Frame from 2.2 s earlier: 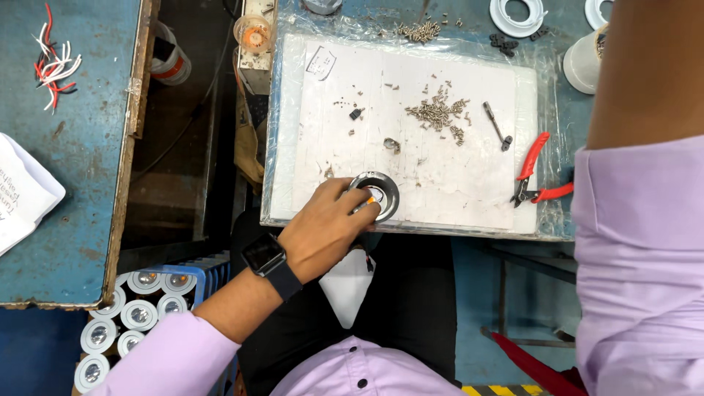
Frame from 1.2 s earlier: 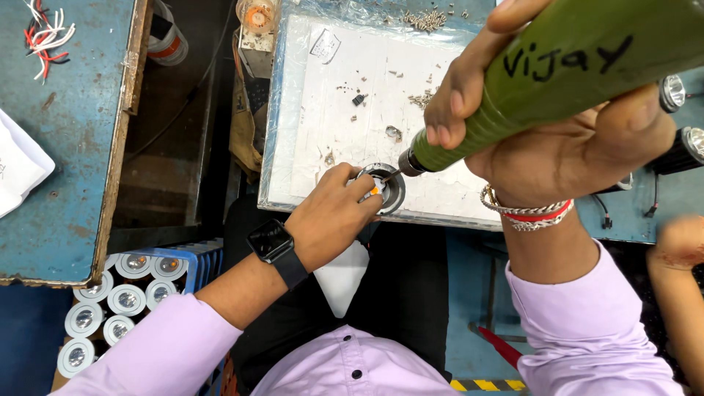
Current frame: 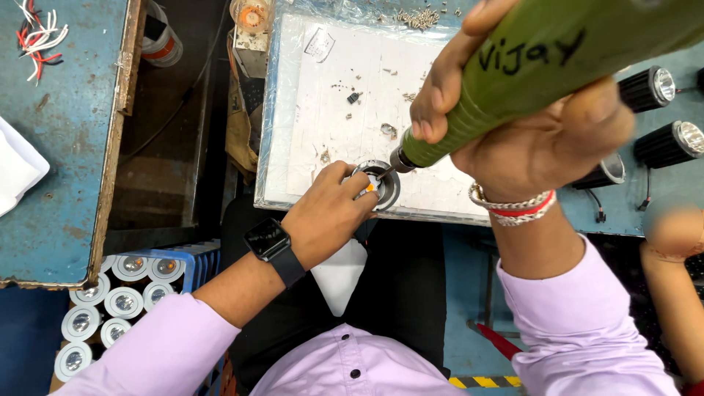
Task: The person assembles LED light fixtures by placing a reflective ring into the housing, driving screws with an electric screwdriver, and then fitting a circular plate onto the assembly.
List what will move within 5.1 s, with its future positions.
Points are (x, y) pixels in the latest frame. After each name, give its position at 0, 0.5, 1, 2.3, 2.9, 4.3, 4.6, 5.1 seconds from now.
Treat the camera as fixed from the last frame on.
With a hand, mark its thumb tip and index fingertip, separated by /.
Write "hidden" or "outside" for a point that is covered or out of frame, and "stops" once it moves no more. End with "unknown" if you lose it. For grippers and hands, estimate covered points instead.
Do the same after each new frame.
green electric screwdriver: (539, 64) (572, 63) (566, 108) hidden hidden outside stops
black finned LED housing: (376, 185) (376, 184) (372, 187) (364, 191) (376, 221) (699, 181) stops
black finned LED housing: hidden hidden hidden (602, 175) (602, 175) (602, 175) (614, 190) (631, 189)
left hand: (370, 218)/(370, 204) (371, 219)/(369, 205) (369, 220)/(377, 180) (375, 219)/(381, 176) (404, 245)/(410, 186) (324, 160)/(311, 134) stops
right hand: (597, 98)/(471, 35) outside/(544, 30) (690, 183)/(496, 71) outside (553, 210)/(563, 184) (562, 192)/(621, 161) (590, 197)/(657, 176) (589, 195)/(667, 175)

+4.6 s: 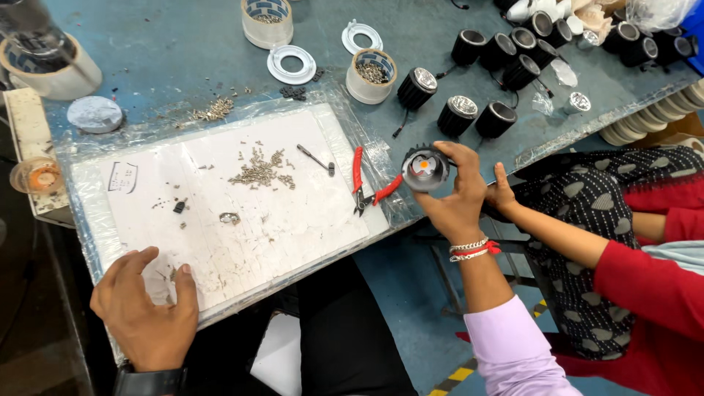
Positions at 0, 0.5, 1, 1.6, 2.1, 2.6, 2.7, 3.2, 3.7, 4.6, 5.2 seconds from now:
black finned LED housing: (425, 169) (434, 162) (445, 144) (440, 141) stops
black LED housing with silver reflector: (458, 116) (458, 116) (458, 116) (495, 96) (335, 269) (254, 348) (253, 345) (243, 336) (195, 296) (204, 308) (129, 395)
white circular ring plate: (292, 64) (292, 64) (292, 64) (292, 64) (292, 64) (292, 64) (292, 64) (292, 64) (292, 64) (312, 154) (237, 283)
left hand: (184, 275)/(155, 262) (182, 274)/(156, 260) (186, 273)/(158, 260) (185, 278)/(155, 258) (208, 307)/(160, 277) (271, 356)/(199, 318) (269, 358)/(199, 314) (274, 374)/(203, 308) (217, 309)/(183, 267) (230, 319)/(182, 277) outside/(128, 335)
right hand: (417, 181)/(440, 147) (415, 180)/(447, 142) (450, 137)/(488, 118) (469, 108)/(522, 71) (317, 298)/(363, 233) (234, 392)/(258, 313) (232, 394)/(257, 308) outside/(235, 296) (369, 92)/(369, 91) (357, 164)/(329, 163) (281, 272)/(261, 272)

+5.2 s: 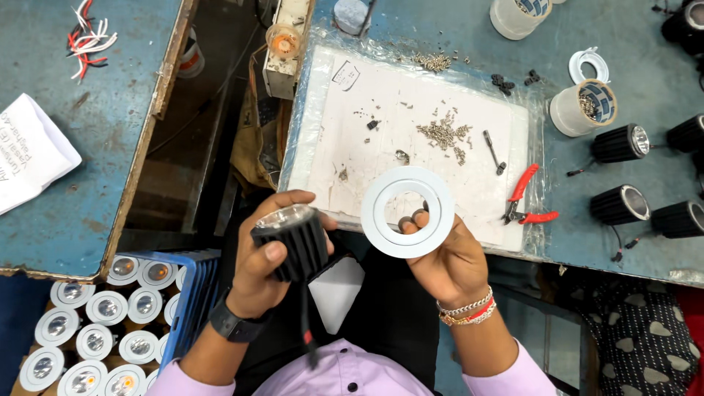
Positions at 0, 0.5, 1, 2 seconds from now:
black LED housing with silver reflector: (290, 240) (299, 257) (313, 245) (420, 220)
white circular ring plate: (408, 211) (409, 204) (373, 192) (373, 193)
left hand: (280, 246)/(310, 194) (293, 271)/(325, 215) (323, 259)/(320, 192) (389, 237)/(376, 188)
right hand: (447, 227)/(432, 216) (449, 222)/(430, 202) (371, 219)/(370, 210) (403, 249)/(433, 184)

